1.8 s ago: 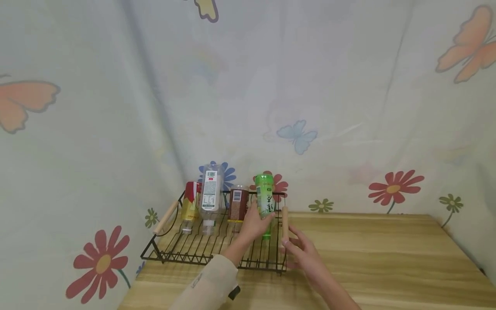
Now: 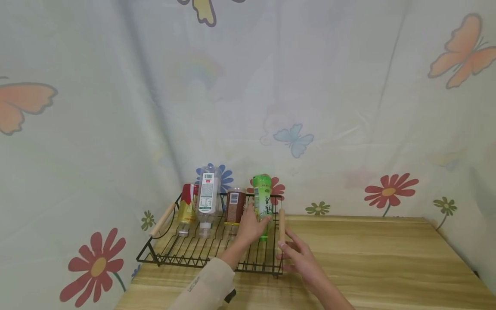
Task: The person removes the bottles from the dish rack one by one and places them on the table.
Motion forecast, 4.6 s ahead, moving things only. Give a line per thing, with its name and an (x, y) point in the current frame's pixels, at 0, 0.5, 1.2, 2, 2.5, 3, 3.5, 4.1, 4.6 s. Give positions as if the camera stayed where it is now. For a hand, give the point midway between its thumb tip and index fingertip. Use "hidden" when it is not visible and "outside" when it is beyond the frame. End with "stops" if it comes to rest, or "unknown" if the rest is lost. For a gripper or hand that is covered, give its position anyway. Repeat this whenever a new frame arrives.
green tea bottle: (263, 202) (265, 201) (275, 189) (301, 192) (306, 207) (308, 213) (308, 214) (308, 210) (315, 208)
left hand: (257, 206) (257, 204) (267, 196) (280, 199) (290, 207) (294, 212) (297, 214) (298, 210) (300, 209)
right hand: (277, 232) (276, 233) (290, 218) (316, 187) (301, 206) (304, 214) (304, 215) (305, 211) (308, 210)

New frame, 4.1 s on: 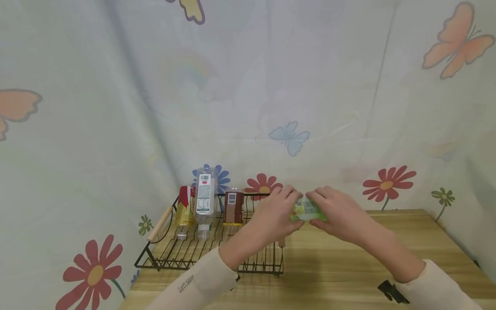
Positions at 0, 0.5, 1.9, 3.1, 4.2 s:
green tea bottle: (307, 208) (313, 207) (433, 167) (445, 200) (441, 219)
left hand: (297, 209) (298, 207) (236, 193) (231, 202) (229, 203)
right hand: (303, 209) (306, 208) (416, 163) (434, 196) (435, 217)

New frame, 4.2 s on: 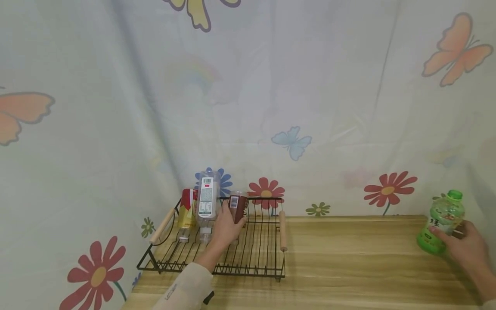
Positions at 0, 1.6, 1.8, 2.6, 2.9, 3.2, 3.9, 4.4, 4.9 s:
brown-labeled bottle: (236, 213) (241, 211) (241, 209) (258, 202) (269, 207) (282, 213) (298, 224) stops
left hand: (231, 206) (233, 207) (236, 207) (252, 204) (261, 207) (275, 211) (294, 223) stops
right hand: (436, 222) (430, 238) (435, 235) (386, 208) (357, 207) (325, 209) (297, 223) stops

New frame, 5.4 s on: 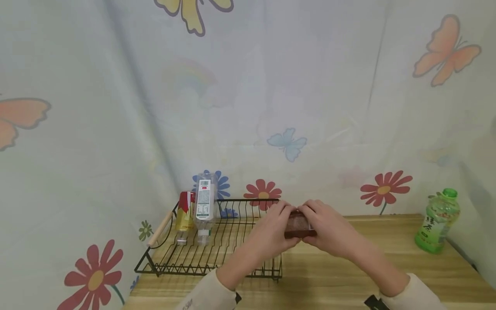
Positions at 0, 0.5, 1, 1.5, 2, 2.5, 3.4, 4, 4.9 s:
brown-labeled bottle: (297, 223) (305, 219) (325, 206) (361, 193) (388, 189) (398, 195) (400, 219) (400, 227) (399, 226)
left hand: (293, 223) (289, 217) (243, 195) (205, 194) (199, 200) (201, 206) stops
right hand: (294, 224) (302, 217) (319, 206) (350, 195) (377, 192) (388, 194) (395, 215) (395, 222) (393, 223)

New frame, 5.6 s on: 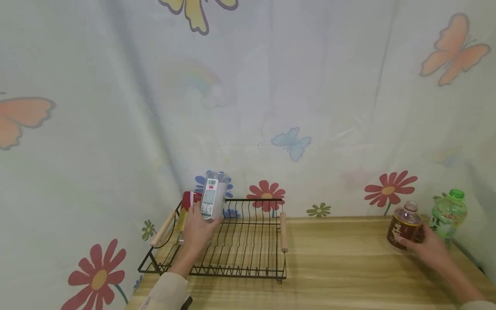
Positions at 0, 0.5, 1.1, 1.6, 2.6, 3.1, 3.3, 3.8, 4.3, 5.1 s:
clear water bottle with white label: (212, 202) (215, 199) (243, 195) (263, 204) (296, 221) (298, 225) (300, 226) (299, 226) (300, 228) (307, 229)
left hand: (206, 208) (209, 204) (230, 203) (246, 211) (277, 220) (285, 224) (287, 223) (290, 223) (292, 225) (272, 224)
right hand: (398, 225) (403, 237) (390, 229) (357, 215) (301, 216) (301, 223) (302, 224) (300, 225) (300, 227) (311, 226)

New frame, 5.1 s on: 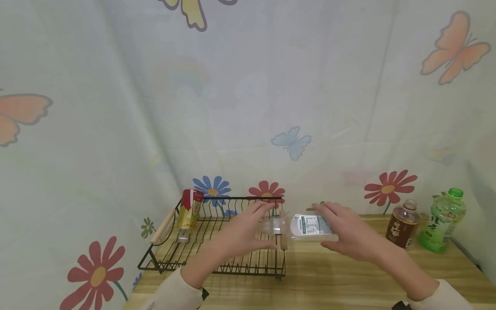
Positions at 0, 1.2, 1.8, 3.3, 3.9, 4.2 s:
clear water bottle with white label: (305, 226) (353, 194) (363, 203) (368, 217) stops
left hand: (271, 222) (194, 192) (186, 208) (186, 215) stops
right hand: (310, 223) (351, 198) (357, 205) (361, 217) (359, 221) (359, 221)

